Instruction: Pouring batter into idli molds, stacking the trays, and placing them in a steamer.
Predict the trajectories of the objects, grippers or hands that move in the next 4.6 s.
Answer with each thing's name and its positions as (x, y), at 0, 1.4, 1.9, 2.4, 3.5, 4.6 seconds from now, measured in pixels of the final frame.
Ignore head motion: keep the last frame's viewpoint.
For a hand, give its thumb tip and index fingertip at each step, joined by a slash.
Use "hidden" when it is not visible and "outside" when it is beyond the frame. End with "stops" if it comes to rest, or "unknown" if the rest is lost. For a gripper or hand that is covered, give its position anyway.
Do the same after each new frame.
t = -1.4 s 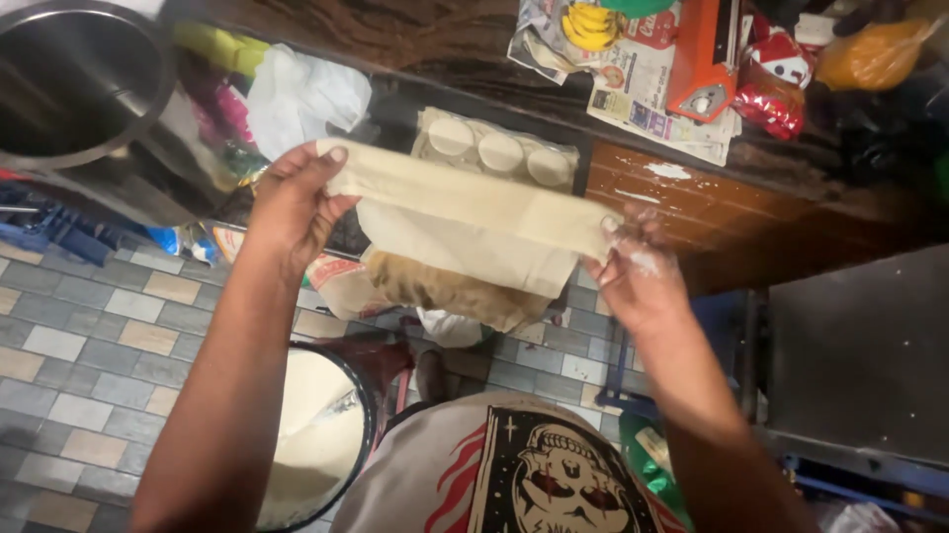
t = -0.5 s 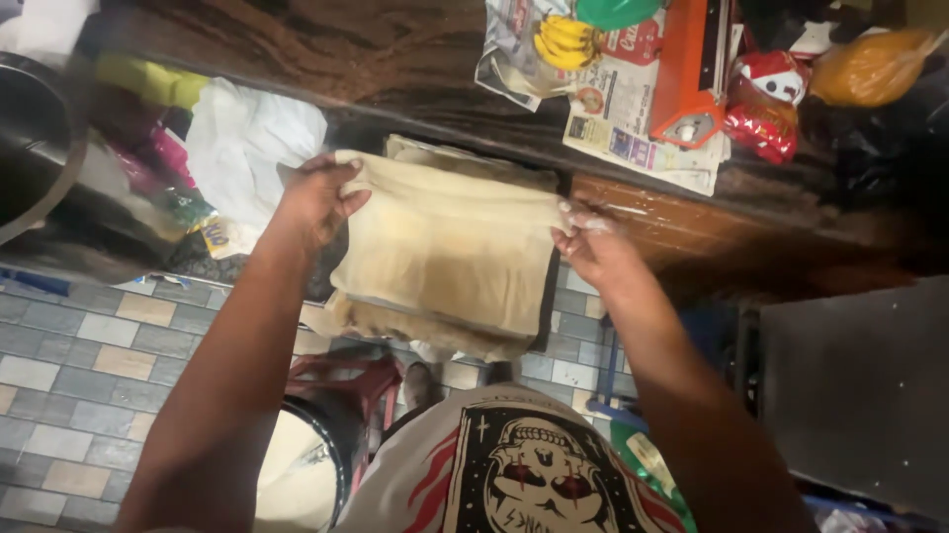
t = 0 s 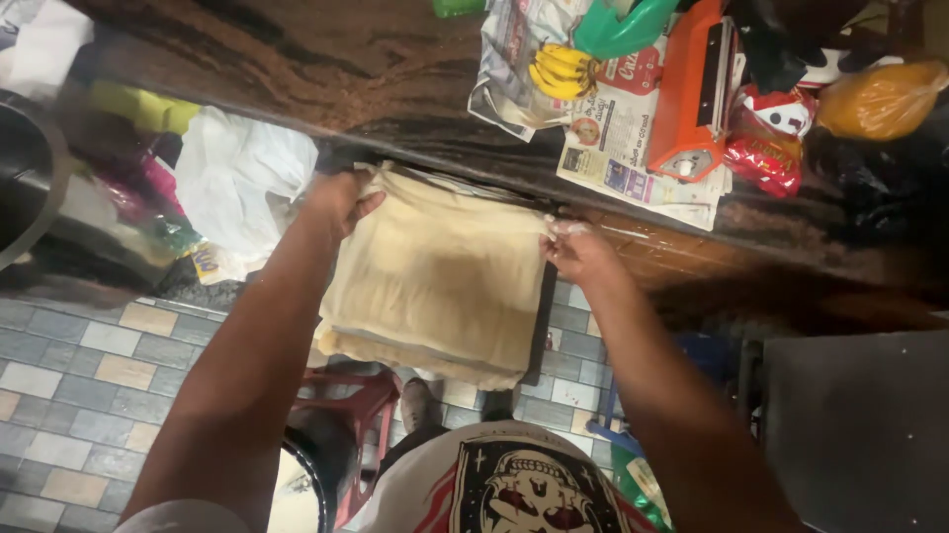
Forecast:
cream cloth: (440, 274) (426, 304) (429, 306) (420, 297) (415, 298) (433, 260)
metal idli tray filled with batter: (442, 274) (442, 274) (442, 274) (442, 274) (442, 274) (410, 265)
left hand: (372, 172)/(365, 154) (315, 312)/(314, 321) (303, 326)/(291, 320) (289, 340)/(272, 337) (309, 374)/(318, 352) (331, 316)/(341, 296)
right hand: (553, 221)/(556, 216) (343, 203)/(315, 201) (320, 320)/(300, 312) (364, 226)/(342, 213) (372, 208)/(362, 206) (509, 333)/(512, 327)

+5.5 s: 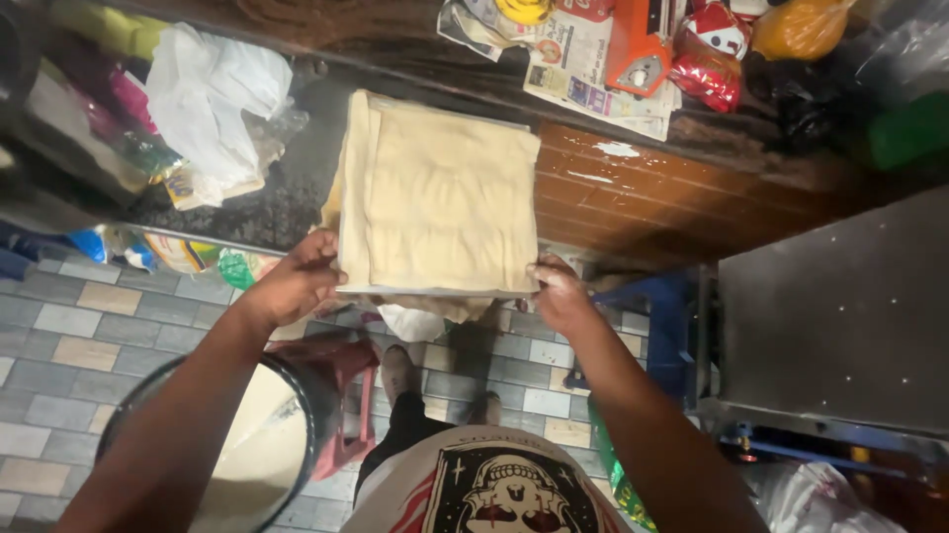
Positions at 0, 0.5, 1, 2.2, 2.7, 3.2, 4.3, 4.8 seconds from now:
cream cloth: (440, 198) (512, 278) (721, 390) (885, 443) (882, 420) (883, 391) (877, 286) (898, 296)
metal idli tray filled with batter: (440, 201) (516, 283) (725, 395) (886, 446) (884, 424) (885, 394) (877, 290) (896, 300)
left hand: (343, 278)/(350, 244) (405, 367)/(420, 322) (595, 463)/(604, 412) (772, 507)/(766, 451) (768, 478)/(757, 439) (768, 441)/(764, 407) (726, 375)/(728, 358) (473, 477)/(473, 466)
right hand: (532, 269)/(523, 260) (626, 338)/(621, 320) (831, 510)/(815, 478) outside outside outside (841, 366)/(840, 361) (841, 339)/(833, 336)

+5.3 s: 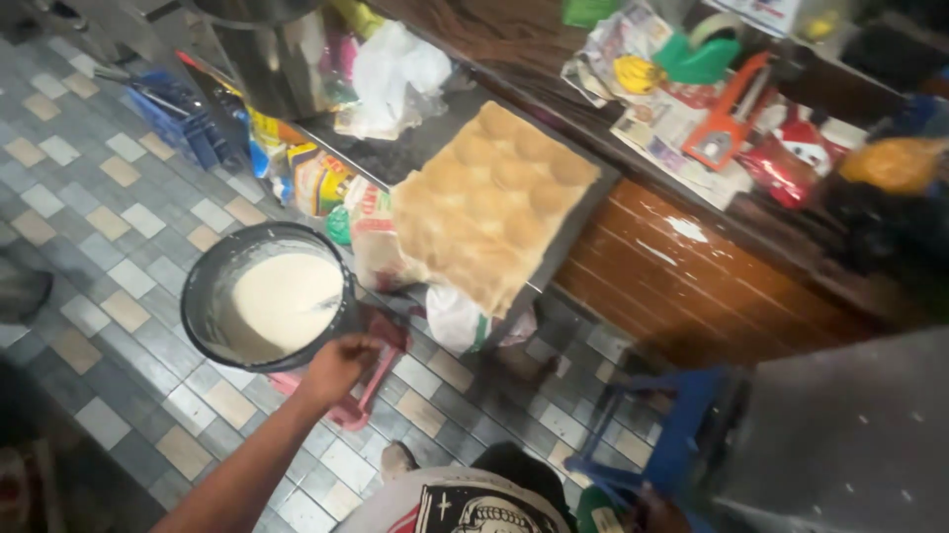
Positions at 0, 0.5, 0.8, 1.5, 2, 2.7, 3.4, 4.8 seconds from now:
idli tray lined with tan cloth: (501, 184) (492, 177) (500, 179) (495, 181) (490, 174) (414, 187) (229, 285) (179, 441)
long-handled metal ladle: (320, 306) (320, 306) (320, 306) (320, 306) hidden hidden hidden (368, 231)
left hand: (373, 356)/(379, 350) (407, 194)/(405, 194) (420, 168)/(416, 173) (425, 165)/(410, 176) (411, 157)/(389, 159) (317, 223)/(347, 233) (143, 404)/(217, 347) outside/(218, 503)

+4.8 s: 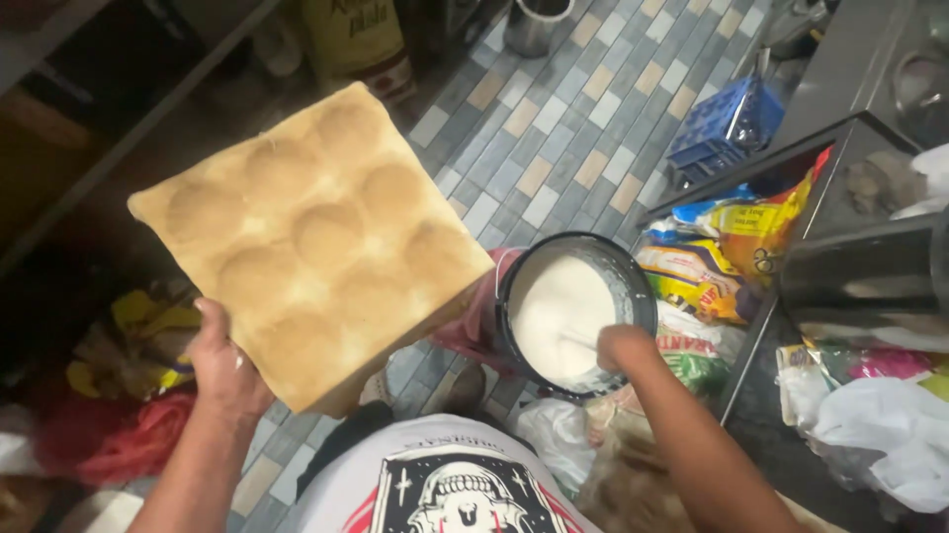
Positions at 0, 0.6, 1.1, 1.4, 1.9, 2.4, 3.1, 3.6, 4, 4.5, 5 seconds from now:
idli tray lined with tan cloth: (322, 237) (375, 230) (377, 228) (373, 229) (381, 237) (378, 244) (384, 239) (402, 250) (374, 245) stops
long-handled metal ladle: (581, 343) (565, 332) (577, 322) (586, 312) (595, 313) (604, 314) (605, 316) (643, 342) (626, 315) (613, 296) (600, 308)
left hand: (204, 295)/(267, 269) (252, 263)/(317, 244) (248, 271)/(311, 253) (248, 270)/(313, 253) (248, 272)/(311, 257) (247, 290)/(306, 273) (263, 267)/(322, 253) (271, 276)/(339, 259) (245, 273)/(319, 258) (239, 271)/(305, 257) (240, 263)/(305, 255)
right hand: (603, 355)/(606, 354) (582, 348)/(586, 351) (575, 343)/(581, 347) (583, 329)/(592, 331) (584, 340)/(587, 343) (615, 340)/(619, 350) (628, 374)/(631, 372) (651, 389)/(655, 389) (636, 380)/(639, 384) (630, 338)/(633, 342) (620, 344)/(620, 344)

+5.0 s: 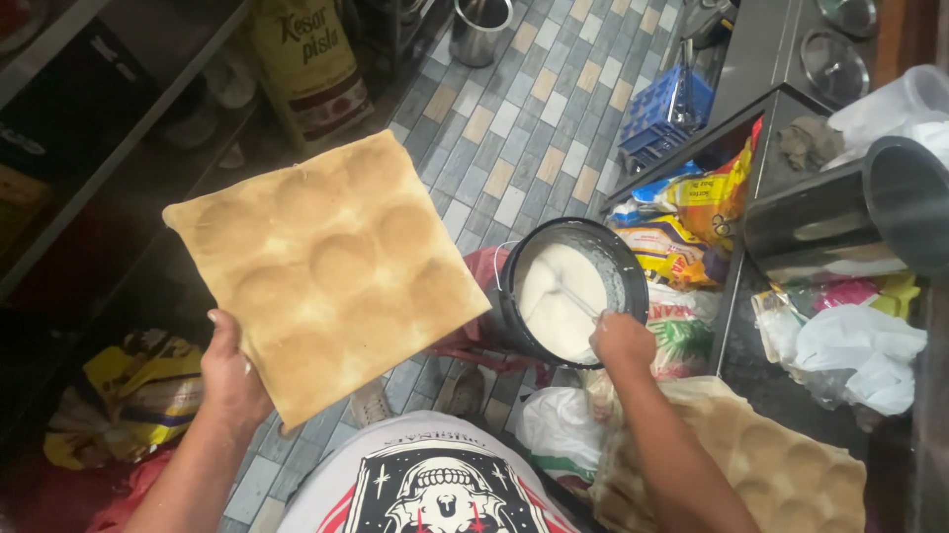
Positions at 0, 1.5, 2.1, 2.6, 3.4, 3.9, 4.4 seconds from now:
idli tray lined with tan cloth: (338, 266) (389, 267) (393, 268) (390, 266) (390, 267) (347, 293) (336, 299)
long-handled metal ladle: (574, 298) (591, 290) (451, 290) (453, 288) (480, 265) (573, 281) (516, 322)
left hand: (212, 306)/(277, 290) (281, 293)/(339, 275) (284, 294)/(343, 272) (281, 291)/(341, 272) (276, 294)/(339, 276) (227, 326)/(284, 309) (214, 333)/(276, 312)
right hand: (597, 329)/(599, 329) (622, 363)/(613, 375) (508, 342)/(520, 342) (511, 342)/(520, 334) (537, 333)/(525, 343) (603, 334)/(595, 349) (548, 337)/(552, 342)

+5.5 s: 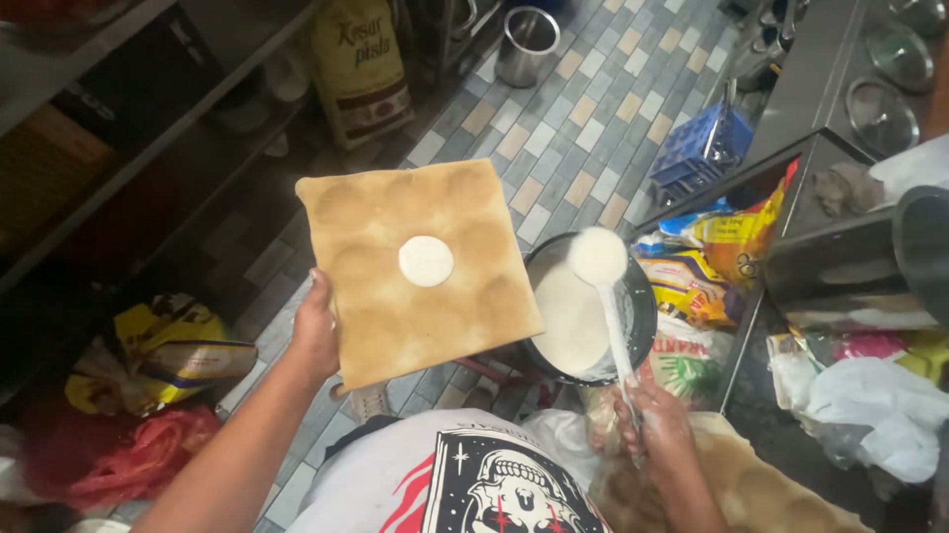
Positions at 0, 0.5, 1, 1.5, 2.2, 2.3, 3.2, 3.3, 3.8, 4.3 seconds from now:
idli tray lined with tan cloth: (423, 264) (437, 258) (442, 260) (439, 262) (380, 272) (380, 275) (401, 240) (410, 229) (435, 203) (426, 209)
long-handled metal ladle: (611, 314) (542, 279) (555, 279) (574, 279) (540, 297) (536, 312) (600, 321) (604, 311) (511, 305) (511, 300)
left hand: (316, 266)/(368, 262) (332, 261)/(385, 259) (335, 264)/(390, 261) (332, 267)/(385, 263) (271, 281)/(318, 277) (271, 284)/(317, 280) (294, 250)/(343, 246) (301, 240)/(355, 234) (321, 210)/(377, 201) (314, 222)/(368, 211)
right hand: (629, 385)/(617, 396) (585, 346)/(590, 340) (595, 358)/(600, 337) (606, 342)/(600, 343) (561, 318)/(566, 321) (564, 331)/(569, 333) (617, 380)/(607, 390) (627, 380)/(615, 392) (559, 368)/(566, 363) (565, 367)/(572, 359)

